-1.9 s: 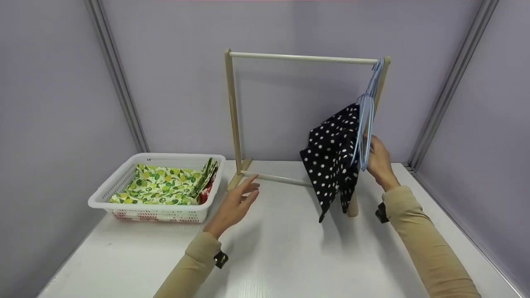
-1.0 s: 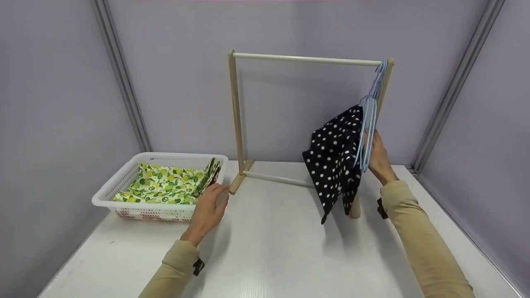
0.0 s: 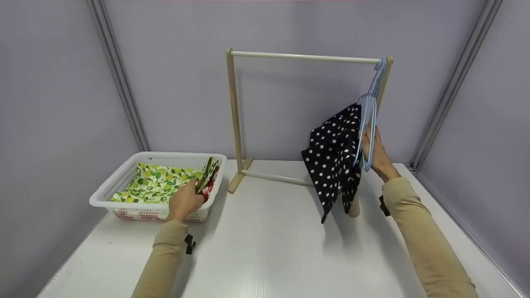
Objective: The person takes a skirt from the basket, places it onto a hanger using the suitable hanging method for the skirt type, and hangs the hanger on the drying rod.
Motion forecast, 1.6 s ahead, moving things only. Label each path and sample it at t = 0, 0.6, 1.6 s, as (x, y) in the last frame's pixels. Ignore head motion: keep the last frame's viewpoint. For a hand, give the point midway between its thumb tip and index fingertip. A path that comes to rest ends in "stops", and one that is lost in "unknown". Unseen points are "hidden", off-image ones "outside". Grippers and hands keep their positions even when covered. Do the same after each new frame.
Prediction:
left hand: (196, 187) (194, 195) (187, 174)

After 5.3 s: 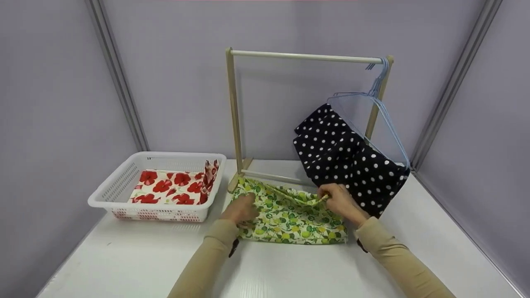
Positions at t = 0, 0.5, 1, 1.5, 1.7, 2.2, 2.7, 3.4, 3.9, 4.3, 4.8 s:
green lemon-print skirt: (287, 215) (288, 221) (288, 215) (288, 182) (287, 184) (284, 186) (280, 185) (280, 195) (282, 211) stops
left hand: (258, 204) (253, 196) (252, 184) (256, 162) (258, 177) (258, 183) (258, 190) (242, 207) (243, 216) (254, 212) (259, 209)
right hand: (324, 199) (329, 215) (325, 201) (328, 174) (326, 183) (320, 188) (319, 188) (325, 218) (313, 207) (319, 208) (322, 220)

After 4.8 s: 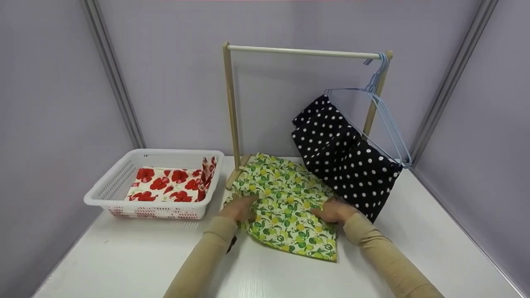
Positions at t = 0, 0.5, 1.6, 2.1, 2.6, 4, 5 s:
left hand: (257, 206) (247, 206) (243, 221) (263, 218) (276, 219) unknown
right hand: (320, 216) (308, 204) (299, 208) (299, 208) (299, 208) (329, 189) (393, 130)

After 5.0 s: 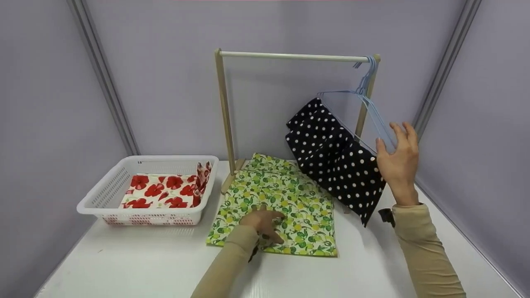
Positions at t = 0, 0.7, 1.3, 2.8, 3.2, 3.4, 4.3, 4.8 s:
light blue wire hanger: (364, 115) (364, 115) (369, 112) (379, 129) (387, 131) (388, 135) (399, 159) (410, 148)
right hand: (384, 131) (385, 129) (385, 131) (388, 151) (393, 153) (397, 151) (425, 159) (441, 154)

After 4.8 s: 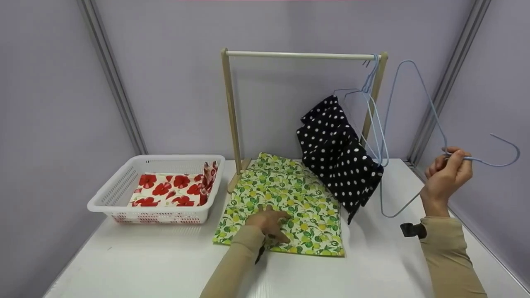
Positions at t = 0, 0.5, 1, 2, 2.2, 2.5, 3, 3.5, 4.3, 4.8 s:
black polka-dot skirt: (339, 155) (339, 155) (339, 155) (343, 156) (342, 155) (345, 152) (348, 150) (351, 149) stops
light blue wire hanger: (418, 146) (391, 150) (362, 158) (345, 161) (337, 156) (339, 156) (344, 162) (345, 170) (344, 178) (344, 178)
left hand: (288, 229) (288, 229) (288, 229) (289, 229) (288, 229) (288, 229) (289, 230) (288, 229) (303, 237) (302, 221)
right hand: (450, 151) (424, 148) (389, 147) (349, 150) (341, 143) (342, 139) (343, 149) (344, 156) (344, 162) (343, 163)

